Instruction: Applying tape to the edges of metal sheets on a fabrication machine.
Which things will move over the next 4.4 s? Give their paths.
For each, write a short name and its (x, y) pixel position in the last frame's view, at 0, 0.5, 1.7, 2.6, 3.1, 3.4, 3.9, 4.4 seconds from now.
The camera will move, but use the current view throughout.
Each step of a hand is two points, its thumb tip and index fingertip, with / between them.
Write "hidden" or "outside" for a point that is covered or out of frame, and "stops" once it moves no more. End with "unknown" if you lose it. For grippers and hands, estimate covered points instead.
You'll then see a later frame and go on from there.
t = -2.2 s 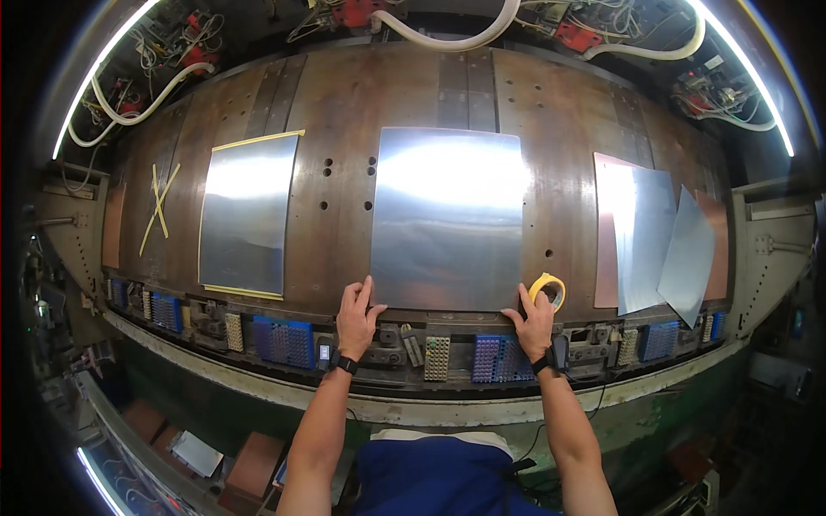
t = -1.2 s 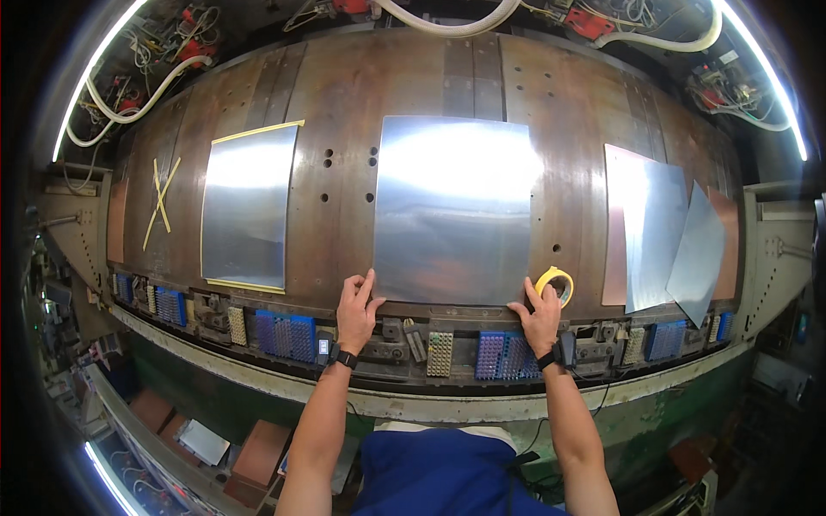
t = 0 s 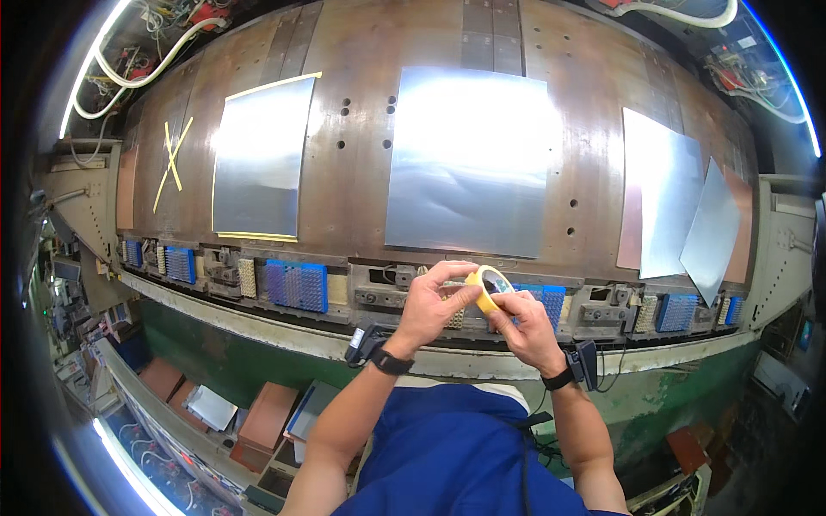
yellow tape roll: (492, 289) (538, 268) (489, 174) stops
yellow tape strip: hidden (411, 259) (460, 267) (469, 260) (467, 260) (460, 258) (461, 261) (454, 262)
left hand: (477, 293)/(476, 266) (282, 251)/(287, 252) (396, 257)/(387, 256) (398, 247)/(379, 244) (406, 249)/(384, 242) (393, 250)/(373, 243) (405, 253)/(390, 245) (527, 265)/(519, 253)
right hand: (488, 313)/(487, 303) (538, 266)/(536, 266) (523, 264)/(530, 263) (431, 259)/(442, 236) (536, 262)/(551, 257) (506, 259)/(505, 247) (528, 264)/(529, 255) (545, 264)/(555, 253)

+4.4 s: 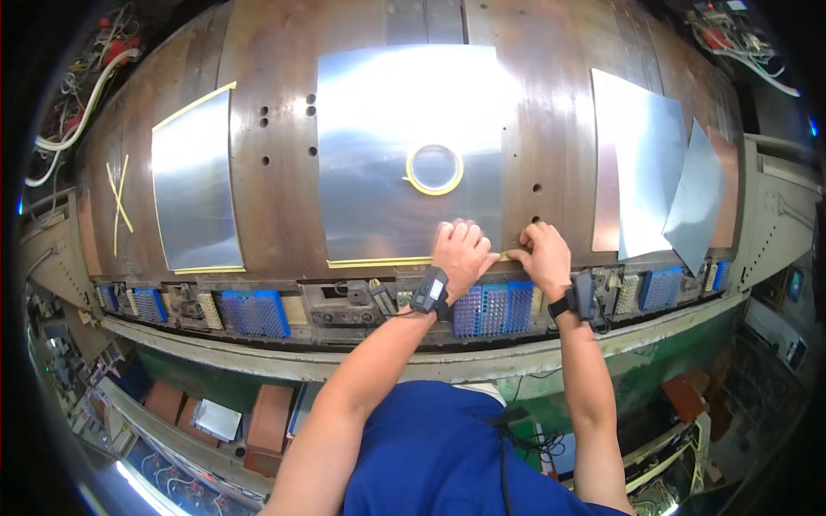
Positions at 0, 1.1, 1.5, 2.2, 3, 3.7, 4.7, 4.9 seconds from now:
yellow tape roll: (435, 168) (488, 155) (515, 173) (515, 173) (515, 173) (515, 173) (520, 153) (479, 204)
yellow tape strip: hidden (251, 194) (326, 133) (405, 47) (415, 46) (421, 51) (414, 47) (414, 47)
left hand: (493, 259)/(482, 249) (172, 210)/(172, 210) (253, 137)/(238, 128) (331, 59)/(324, 62) (346, 75)/(354, 60) (423, 69)/(415, 53) (379, 232)/(373, 212) (430, 243)/(419, 218)
right hand: (514, 254)/(525, 243) (479, 174)/(498, 138) (411, 162)/(412, 154) (497, 59)/(508, 58) (497, 80)/(500, 67) (496, 78)/(500, 53) (536, 179)/(525, 165) (480, 237)/(481, 228)

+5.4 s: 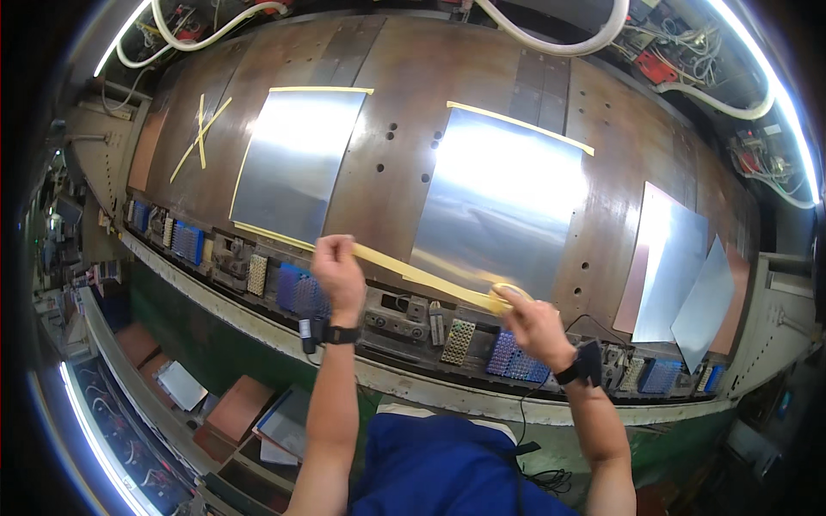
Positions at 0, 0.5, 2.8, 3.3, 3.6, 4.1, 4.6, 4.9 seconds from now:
yellow tape roll: (507, 299) (552, 229) (552, 229) (541, 232) (588, 292) (697, 320) stops
gray silver metal sheet: (703, 306) (703, 306) (703, 306) (703, 306) (703, 306) (697, 302) (726, 313) (740, 327)
yellow tape strip: (416, 275) (375, 268) (429, 193) (433, 204) stops
left hand: (354, 240)/(356, 243) (411, 294)/(400, 266) (427, 206)/(430, 200) (413, 257)/(406, 231) (383, 267)/(373, 240) (601, 338)/(594, 331) (593, 325)/(589, 322) (587, 326)/(585, 310)
right hand: (498, 315)/(495, 300) (446, 315)/(442, 263) (530, 233)/(539, 209) (535, 245)/(540, 235) (587, 307)/(594, 302) (694, 350)/(707, 353) (733, 363)/(742, 364) (655, 347)/(672, 325)

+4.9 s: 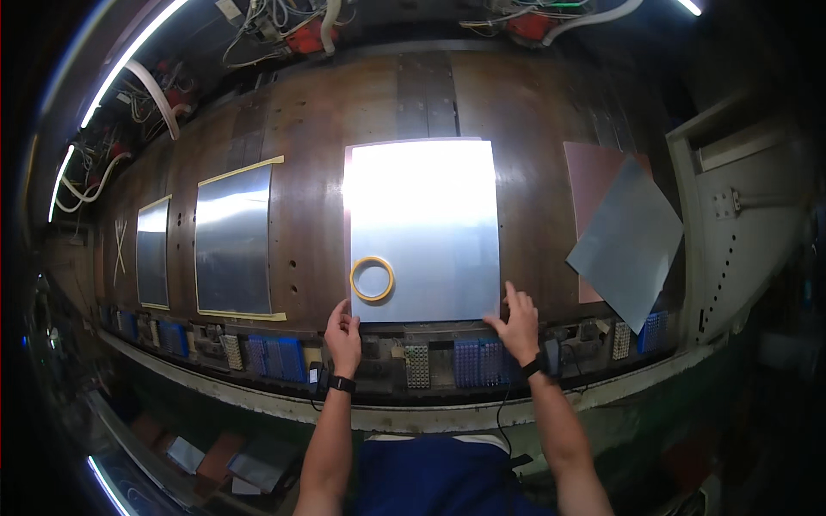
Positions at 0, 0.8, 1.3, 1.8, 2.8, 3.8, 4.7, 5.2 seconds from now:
yellow tape roll: (372, 279) (372, 279) (351, 280) (349, 347) (455, 248) stops
yellow tape strip: hidden hidden hidden hidden (368, 350) (419, 318) (431, 316) (429, 318)
left hand: (356, 318)/(349, 303) (358, 316)/(348, 297) (362, 310)/(346, 291) (361, 313)/(364, 316) (304, 341)/(296, 340) (364, 313)/(342, 312) (359, 316)/(341, 315) (438, 319)/(422, 315)
right hand: (487, 319)/(507, 282) (482, 313)/(497, 282) (390, 296)/(381, 284) (378, 373)/(371, 341) (431, 355)/(427, 352) (408, 329)/(421, 312) (384, 319)/(382, 312) (504, 312)/(509, 306)

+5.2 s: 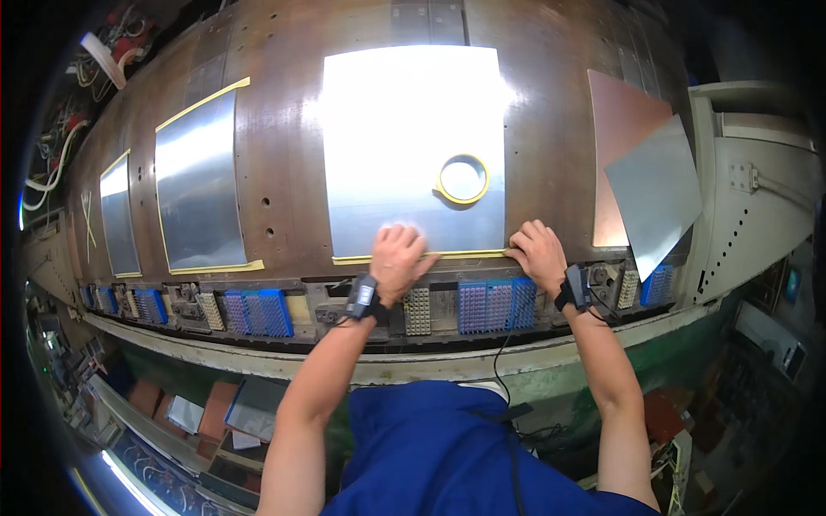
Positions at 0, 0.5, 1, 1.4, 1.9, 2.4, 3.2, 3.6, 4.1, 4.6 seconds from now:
yellow tape roll: (462, 179) (457, 179) (425, 251) (501, 194) (496, 206) stops
yellow tape strip: hidden hidden hidden (228, 199) (120, 264) (367, 81) (401, 53) (407, 54) (420, 53) (409, 54)
left hand: (437, 257)/(419, 253) (497, 250)/(478, 239) (368, 217)/(367, 218) (162, 266)/(161, 266) (122, 264)/(92, 263) (265, 84)/(254, 85) (327, 59)/(314, 55) (318, 64)/(316, 53) (408, 74)/(416, 55) (340, 77)/(322, 65)
right hand: (510, 251)/(516, 245) (475, 206)/(469, 189) (420, 281)/(413, 261) (497, 196)/(493, 180) (349, 245)/(371, 111) (476, 90)/(475, 95) (455, 61)/(461, 39) (395, 79)/(396, 53) (482, 76)/(487, 53) (487, 77)/(493, 56)

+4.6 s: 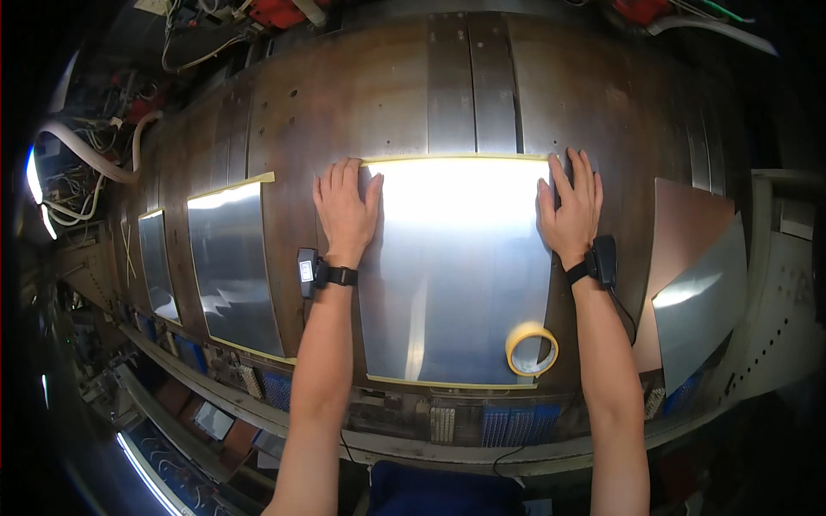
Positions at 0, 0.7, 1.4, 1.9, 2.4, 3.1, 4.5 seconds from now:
yellow tape roll: (532, 350) (537, 342) (573, 387) (524, 319) (524, 319) (524, 319) (609, 485)
yellow tape strip: hidden hidden (311, 379) (373, 463) (379, 320) (374, 294) (362, 294)
left hand: (376, 179)/(356, 162) (378, 354)/(362, 331) (244, 388)/(248, 388) (374, 461)/(361, 445) (369, 366)/(364, 367) (376, 361)/(364, 366) (350, 345)/(350, 329)
right hand: (544, 188)/(553, 159) (551, 360)/(543, 352) (580, 393)/(577, 381) (391, 492)/(368, 440) (394, 244)/(402, 238) (379, 274)/(378, 228) (606, 486)/(612, 479)

